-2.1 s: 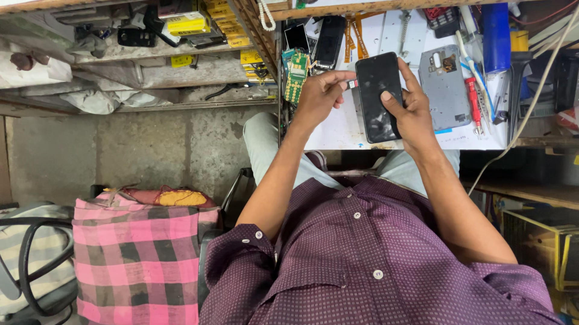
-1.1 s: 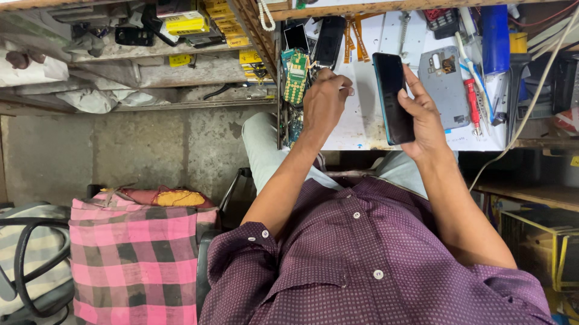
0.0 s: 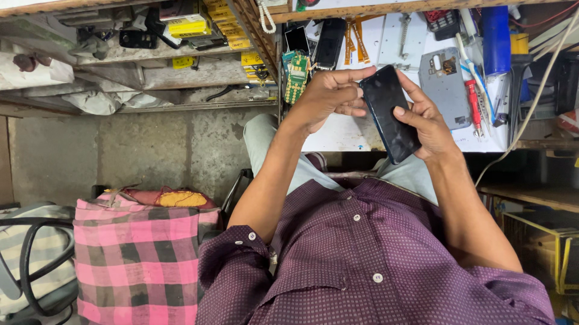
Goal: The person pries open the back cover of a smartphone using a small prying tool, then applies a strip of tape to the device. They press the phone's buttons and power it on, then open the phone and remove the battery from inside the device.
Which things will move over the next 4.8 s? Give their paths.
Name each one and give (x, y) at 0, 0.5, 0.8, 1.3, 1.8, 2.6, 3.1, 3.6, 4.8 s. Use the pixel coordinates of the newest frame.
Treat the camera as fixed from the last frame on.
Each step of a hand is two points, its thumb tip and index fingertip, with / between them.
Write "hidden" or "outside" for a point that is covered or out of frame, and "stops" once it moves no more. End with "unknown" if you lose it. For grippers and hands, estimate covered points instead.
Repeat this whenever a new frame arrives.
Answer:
black smartphone with teal frame: (391, 114) (390, 117) (391, 114) (390, 113) (390, 102) (392, 90) (393, 84) (400, 94) (368, 99)
left hand: (359, 92)/(372, 71) (358, 98)/(369, 78) (362, 102)/(369, 92) (362, 109)/(365, 111) (374, 127)/(377, 130) (379, 140)/(380, 127) (394, 139)/(391, 113) (399, 138)/(389, 107) (359, 139)/(347, 118)
right hand: (394, 111)/(395, 73) (393, 115)/(394, 77) (393, 114)/(395, 75) (392, 114)/(394, 76) (390, 104)/(396, 65) (392, 91)/(406, 54) (398, 86)/(387, 66) (400, 97)/(380, 68) (356, 45)/(354, 29)

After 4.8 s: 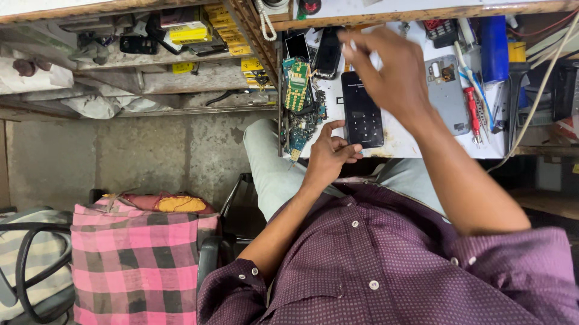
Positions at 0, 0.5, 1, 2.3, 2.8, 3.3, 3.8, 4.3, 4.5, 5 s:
roll of clear tape: hidden hidden hidden (377, 142) (388, 140) (498, 261) (447, 134) (418, 63) (429, 47) (426, 50)
left hand: (356, 146)/(344, 125) (365, 144)/(344, 121) (358, 139)/(343, 126) (369, 145)/(374, 116) (362, 126)/(363, 124) (375, 275)/(383, 281) (366, 304)/(376, 297) (340, 129)/(341, 120) (337, 134)/(330, 116) (358, 130)/(320, 103)

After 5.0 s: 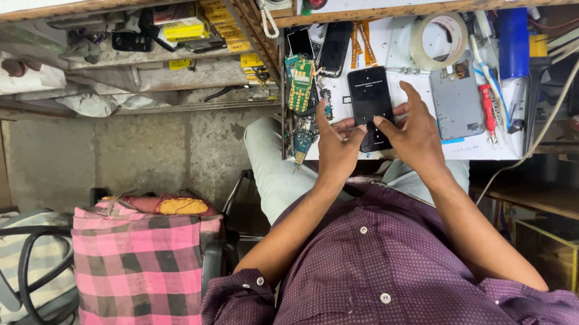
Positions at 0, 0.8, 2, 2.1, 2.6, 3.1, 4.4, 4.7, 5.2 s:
black smartphone with teal frame: (373, 108) (376, 105) (368, 123) stops
left hand: (364, 128)/(323, 100) (362, 114)/(349, 63) (351, 124)/(348, 116) (349, 126)/(351, 119) (350, 126)/(359, 117) (355, 125)/(364, 115) (362, 127)/(367, 113) stops
right hand: (376, 125)/(403, 85) (389, 107)/(393, 81) (388, 130)/(394, 121) (388, 129)/(393, 119) (383, 126)/(394, 109) (385, 126)/(392, 113) (390, 124)/(398, 111) (396, 127)/(382, 117) (397, 127)/(373, 118)

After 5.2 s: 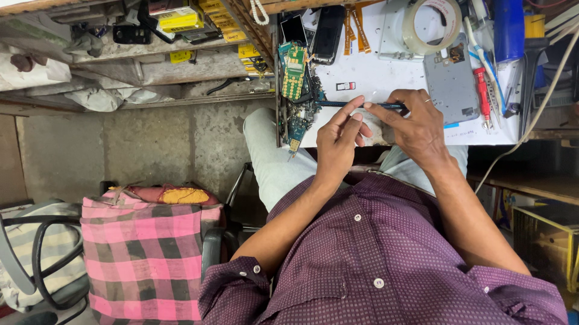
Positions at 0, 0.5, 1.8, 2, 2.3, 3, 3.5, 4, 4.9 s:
black smartphone with teal frame: (361, 105) (361, 104) (366, 97) (375, 96) (375, 95) (369, 99) (371, 95) stops
roll of clear tape: (432, 24) (432, 24) (432, 24) (432, 24) (432, 24) (429, 21) (439, 28) (421, 44) (398, 70)
left hand: (359, 118)/(363, 99) (363, 127)/(349, 93) (351, 108)/(338, 81) (356, 127)/(360, 78) (345, 110)/(356, 90) (341, 117)/(359, 100) (341, 117)/(366, 96) (350, 116)/(371, 94) (375, 82)/(374, 74)
right hand: (394, 113)/(368, 105) (393, 113)/(367, 104) (384, 97)/(386, 84) (388, 89)/(382, 74) (393, 81)/(380, 78) (427, 57)/(432, 41) (433, 58)/(442, 48) (423, 75)/(427, 65) (401, 105)/(407, 90)

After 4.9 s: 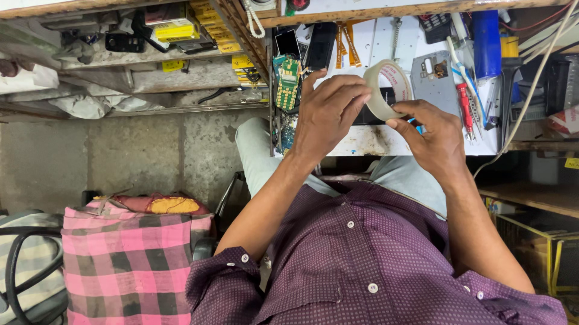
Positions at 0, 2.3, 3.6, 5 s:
black smartphone with teal frame: (364, 112) (364, 112) (364, 112) (358, 91)
left hand: (365, 99)/(364, 92) (412, 311)/(410, 297) (350, 129)/(344, 89) (345, 88)/(344, 60)
right hand: (389, 122)/(395, 108) (385, 211)/(401, 196) unknown

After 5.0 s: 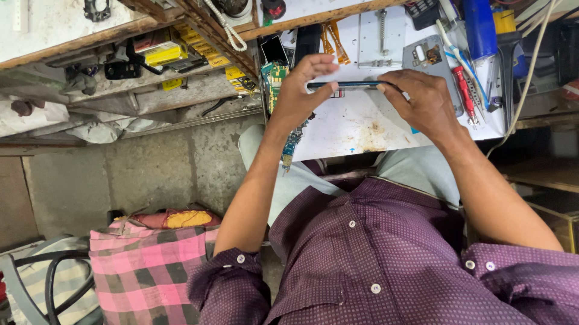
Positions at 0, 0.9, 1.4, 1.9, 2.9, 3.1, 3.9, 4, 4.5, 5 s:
strip of clear tape: hidden (354, 83) (353, 83) (359, 96) (360, 88) (361, 88) (358, 88) (358, 88) (356, 88) hidden
left hand: (338, 84)/(333, 56) (342, 87)/(353, 89) (346, 103)/(353, 93) (350, 109)/(354, 101) (357, 108)/(364, 94) (359, 107)/(365, 93) (351, 111)/(365, 97) (350, 112)/(365, 100) (334, 89)/(324, 69) (339, 89)/(334, 75)
right hand: (382, 87)/(382, 76) (381, 78)/(377, 68) (380, 83)/(378, 73) (378, 96)/(377, 86) (384, 88)/(372, 82) (384, 91)/(370, 85) (391, 96)/(361, 82) (391, 94)/(360, 82) (390, 93)/(364, 84) (378, 93)/(374, 80)

